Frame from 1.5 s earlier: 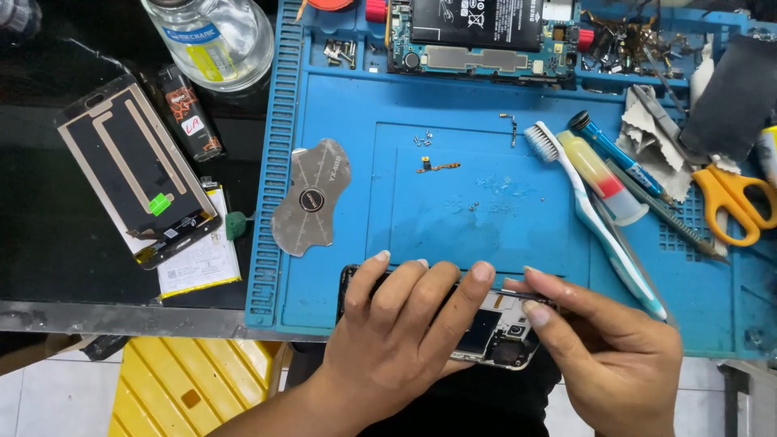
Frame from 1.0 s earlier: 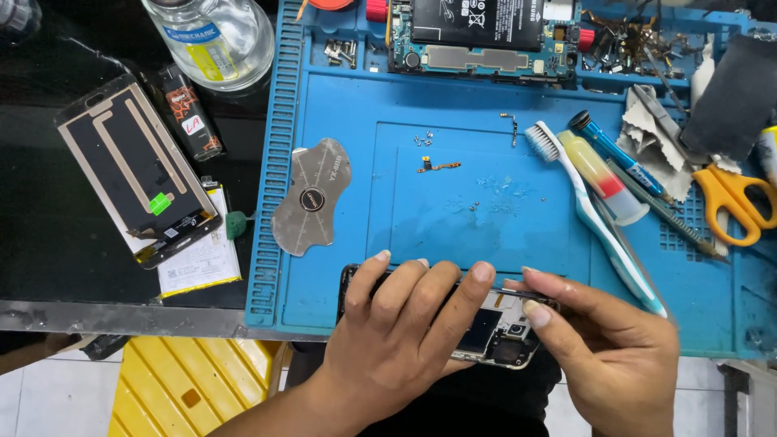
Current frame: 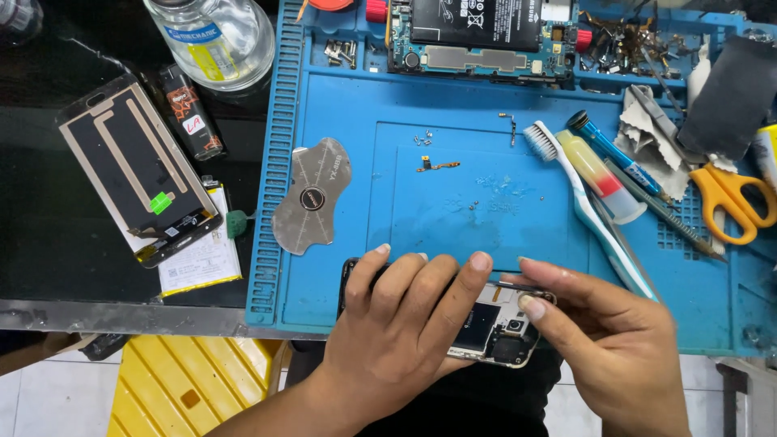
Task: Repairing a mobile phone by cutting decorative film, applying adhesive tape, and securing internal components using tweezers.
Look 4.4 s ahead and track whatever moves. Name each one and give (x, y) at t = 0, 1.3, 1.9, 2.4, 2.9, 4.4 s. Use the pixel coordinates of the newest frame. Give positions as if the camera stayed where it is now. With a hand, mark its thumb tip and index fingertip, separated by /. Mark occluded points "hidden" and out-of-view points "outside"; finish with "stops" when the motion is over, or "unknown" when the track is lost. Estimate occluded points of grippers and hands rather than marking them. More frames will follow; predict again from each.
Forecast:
left hand: (503, 361)/(479, 258) (486, 321)/(485, 293) (488, 320)/(490, 290) (502, 354)/(489, 261) (506, 362)/(488, 261) (511, 344)/(495, 270)
right hand: (526, 308)/(527, 265) (535, 317)/(534, 289) (548, 319)/(539, 283) (537, 309)/(532, 279) (537, 310)/(529, 280) (531, 305)/(530, 254)

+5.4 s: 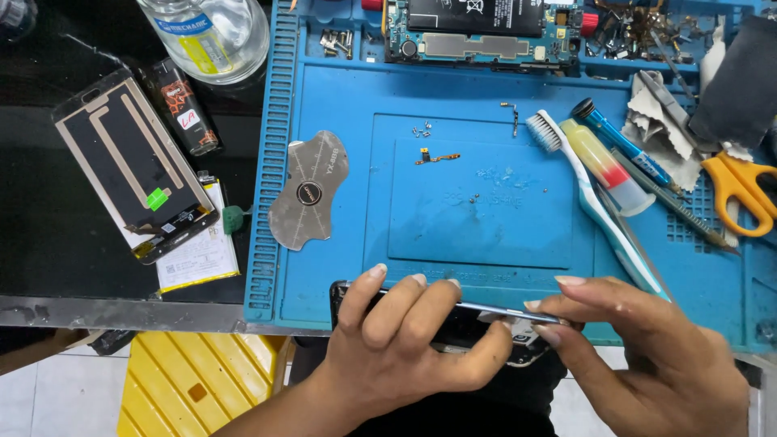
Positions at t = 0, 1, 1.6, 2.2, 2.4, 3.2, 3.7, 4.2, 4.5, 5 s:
opened smartphone frame: (444, 323) (438, 305) (434, 302) (435, 301) (431, 302) (437, 295) (443, 301) stops
metal tweezers: (631, 239) (631, 239) (634, 253) (681, 248) (729, 318) (642, 282) (628, 335) (629, 343) (630, 336) (635, 337)
left hand: (499, 322)/(497, 324) (492, 373)/(493, 283) (500, 382)/(488, 275) (506, 384)/(499, 271) (503, 386)/(498, 271) (503, 363)/(493, 266) (504, 345)/(499, 275) stops
right hand: (553, 338)/(572, 274) (663, 247)/(670, 215) (615, 261)/(628, 216) (674, 256)/(696, 218) (769, 269)/(729, 244) (590, 278)/(615, 270) (624, 382)/(628, 338) (619, 394)/(622, 344) (619, 383)/(621, 335) (632, 380)/(614, 336)

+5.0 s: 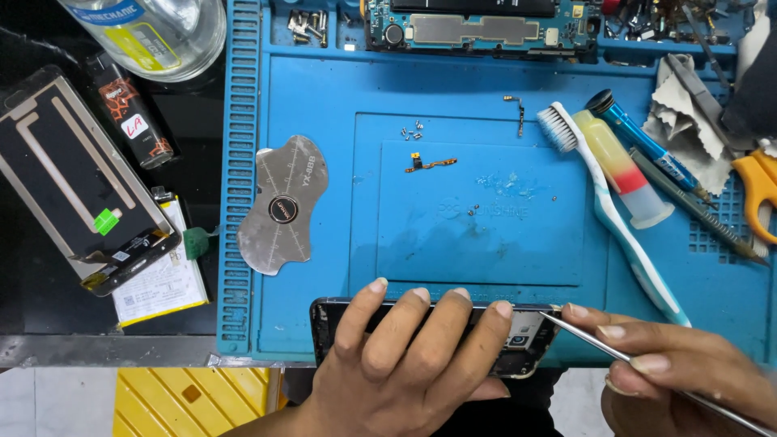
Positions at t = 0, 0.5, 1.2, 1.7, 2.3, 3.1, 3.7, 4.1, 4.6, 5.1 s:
metal tweezers: (656, 374) (656, 374) (657, 362) (658, 354) (612, 375) (644, 379) (622, 379) (598, 379) (608, 385) (664, 357)
left hand: (506, 401)/(502, 307) (519, 389)/(520, 316) (512, 399)/(516, 308) (516, 399)/(515, 309) (514, 402)/(519, 308) (516, 399)/(516, 310) (522, 402)/(518, 310) stops
right hand: (646, 408)/(628, 363) (635, 391)/(606, 351) (606, 347)/(610, 349) (619, 347)/(635, 336) outside/(586, 362) (598, 400)/(613, 356) (599, 415)/(586, 359) outside/(571, 380) (589, 406)/(574, 362) (577, 343)/(612, 331)

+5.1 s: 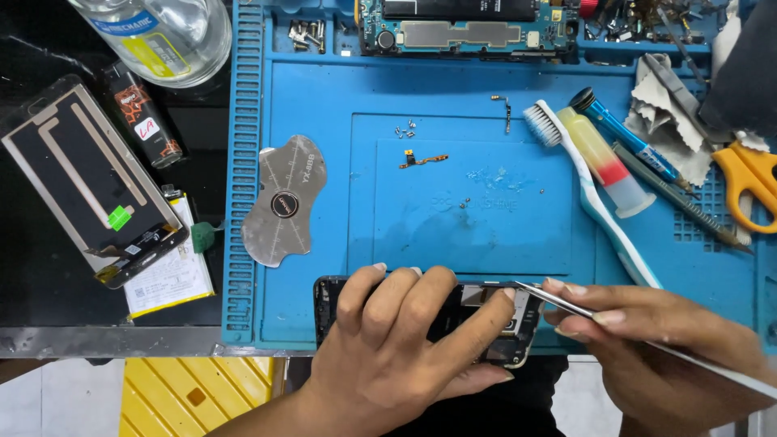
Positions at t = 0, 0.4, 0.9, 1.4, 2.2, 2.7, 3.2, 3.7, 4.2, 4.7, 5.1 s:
metal tweezers: (649, 340) (647, 343) (647, 324) (642, 310) (654, 345) (659, 344) (643, 331) (642, 338) (639, 344) (629, 367) (630, 318)
left hand: (511, 379)/(504, 295) (510, 380)/(504, 296) (513, 378)/(503, 300) (511, 379)/(501, 302) (507, 379)/(503, 300) (503, 381)/(499, 296) stops
right hand: (568, 330)/(599, 316) (578, 351)/(597, 320) (577, 320)/(598, 298) (574, 302)/(598, 302) (582, 320)/(618, 322) (613, 327)/(661, 324) (589, 304)/(650, 312) (579, 295)/(624, 328) (569, 297)/(585, 342) (566, 310)/(574, 333) (565, 288)/(598, 314)

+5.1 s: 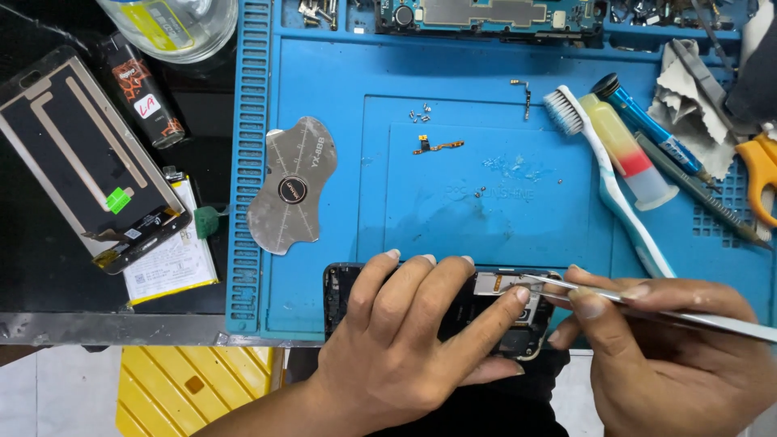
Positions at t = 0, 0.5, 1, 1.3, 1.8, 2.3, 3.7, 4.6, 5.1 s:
metal tweezers: (656, 312) (667, 345) (651, 367) (655, 322) (670, 303) (692, 334) (645, 294) (651, 311) (653, 303)
left hand: (521, 376)/(522, 289) (520, 375)/(523, 290) (520, 374)/(520, 290) (519, 376)/(517, 289) (517, 374)/(516, 288) (512, 383)/(494, 294) (524, 374)/(485, 270) stops
right hand: (586, 280)/(621, 307) (599, 289)/(620, 326) (575, 310)/(588, 327) (581, 288)/(617, 307) (621, 272)/(657, 297) (647, 297)/(679, 316) (569, 288)/(626, 282) (569, 291)/(618, 293) (576, 275)/(617, 282)

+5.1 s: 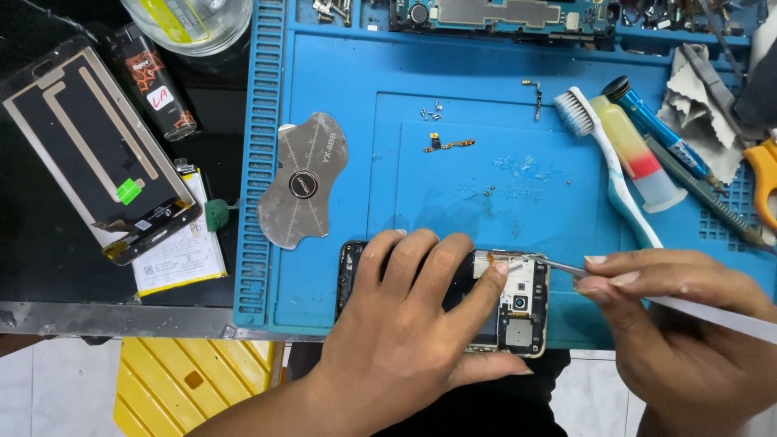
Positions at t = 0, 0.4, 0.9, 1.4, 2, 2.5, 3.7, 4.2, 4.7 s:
metal tweezers: (665, 301) (665, 294) (683, 287) (647, 276) (608, 240) (600, 242) stops
left hand: (532, 370)/(494, 268) (535, 370)/(496, 268) (536, 370)/(496, 269) (536, 373)/(498, 269) (541, 382)/(505, 269) (543, 389)/(509, 274) (512, 324)/(504, 258) (487, 296)/(497, 302) (481, 297)/(489, 295)
right hand: (585, 274)/(626, 281) (580, 278)/(644, 269) (625, 265)/(666, 260) (601, 269)/(578, 272) (588, 261)/(604, 214) (543, 297)/(549, 259) (532, 289)/(526, 234) (529, 320)/(548, 200) (539, 321)/(525, 305)

